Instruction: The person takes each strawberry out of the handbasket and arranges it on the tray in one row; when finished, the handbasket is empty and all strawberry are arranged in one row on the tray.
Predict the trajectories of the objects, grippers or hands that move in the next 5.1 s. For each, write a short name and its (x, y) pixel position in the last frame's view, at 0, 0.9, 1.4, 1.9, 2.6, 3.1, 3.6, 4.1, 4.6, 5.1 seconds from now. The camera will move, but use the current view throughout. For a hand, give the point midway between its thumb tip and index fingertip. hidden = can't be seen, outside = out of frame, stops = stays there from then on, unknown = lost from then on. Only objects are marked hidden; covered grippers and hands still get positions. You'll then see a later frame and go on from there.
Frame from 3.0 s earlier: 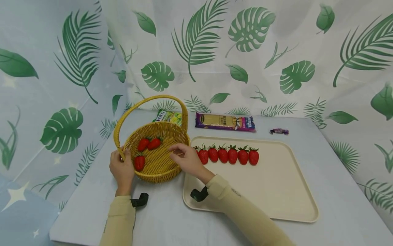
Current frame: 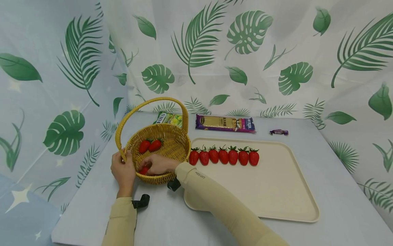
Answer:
red strawberry: (144, 169) (170, 154) (180, 157) (201, 157) (226, 156) (244, 155) (258, 155) (270, 154) (270, 158) (267, 159)
right hand: (150, 172) (174, 152) (185, 153) (204, 152) (232, 152) (248, 150) (264, 148) (276, 149) (277, 153) (275, 153)

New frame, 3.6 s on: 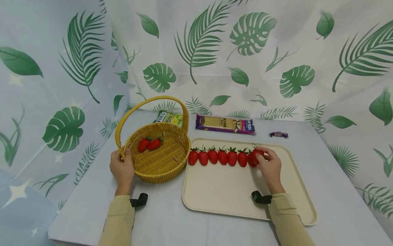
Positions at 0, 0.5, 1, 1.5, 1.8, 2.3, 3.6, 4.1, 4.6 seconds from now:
red strawberry: (257, 156) (270, 156) (269, 160) (266, 161) (264, 161) stops
right hand: (264, 150) (276, 151) (276, 155) (274, 155) (273, 156) (274, 155) (206, 141) (186, 143) (173, 144)

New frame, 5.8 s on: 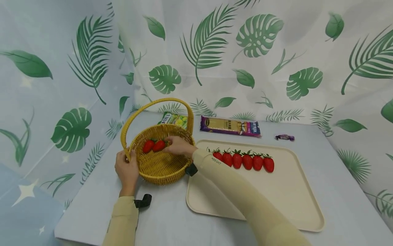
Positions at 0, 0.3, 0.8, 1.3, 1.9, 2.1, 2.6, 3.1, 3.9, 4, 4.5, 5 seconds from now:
red strawberry: (159, 146) (159, 145) (158, 146) (158, 149) (156, 153) (155, 154) (154, 153) (159, 156) (183, 155) (186, 156) (208, 158) (229, 158)
right hand: (170, 145) (168, 145) (166, 139) (163, 144) (160, 153) (159, 155) (157, 151) (164, 155) (188, 152) (190, 152) (212, 152) (235, 153)

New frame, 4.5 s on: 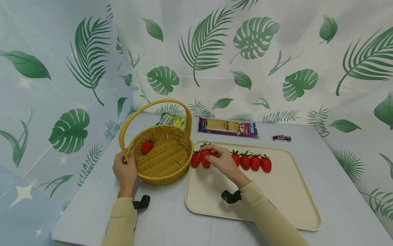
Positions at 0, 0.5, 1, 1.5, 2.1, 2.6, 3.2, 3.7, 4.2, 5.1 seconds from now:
red strawberry: (206, 158) (227, 158) (246, 159) (267, 158) (282, 157) (287, 162) (282, 165) (277, 164) stops
right hand: (210, 152) (232, 153) (252, 152) (273, 152) (289, 153) (294, 156) (291, 160) (285, 160) (287, 160) (281, 151)

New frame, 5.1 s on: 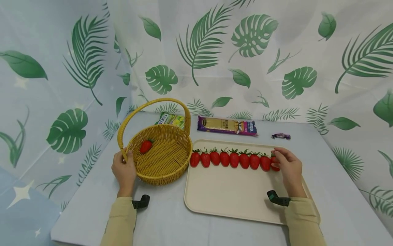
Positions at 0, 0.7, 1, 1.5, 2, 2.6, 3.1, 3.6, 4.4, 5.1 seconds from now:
red strawberry: (146, 147) (146, 147) (146, 147) (146, 147) (146, 147) (145, 147) (145, 147) (144, 149) (139, 163) (140, 165)
right hand: (280, 149) (233, 141) (209, 140) (180, 139) (165, 140) (155, 137) (152, 137) (152, 143) (145, 160) (143, 164)

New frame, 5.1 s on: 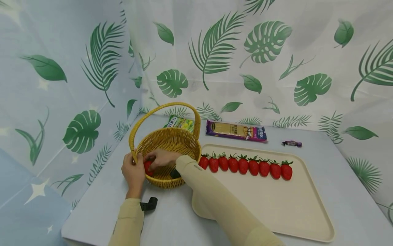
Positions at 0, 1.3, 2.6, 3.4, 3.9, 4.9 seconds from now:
red strawberry: (149, 167) (179, 159) (255, 165) (293, 165) (304, 170) (298, 172)
right hand: (152, 166) (183, 158) (260, 160) (300, 159) (311, 165) (308, 168)

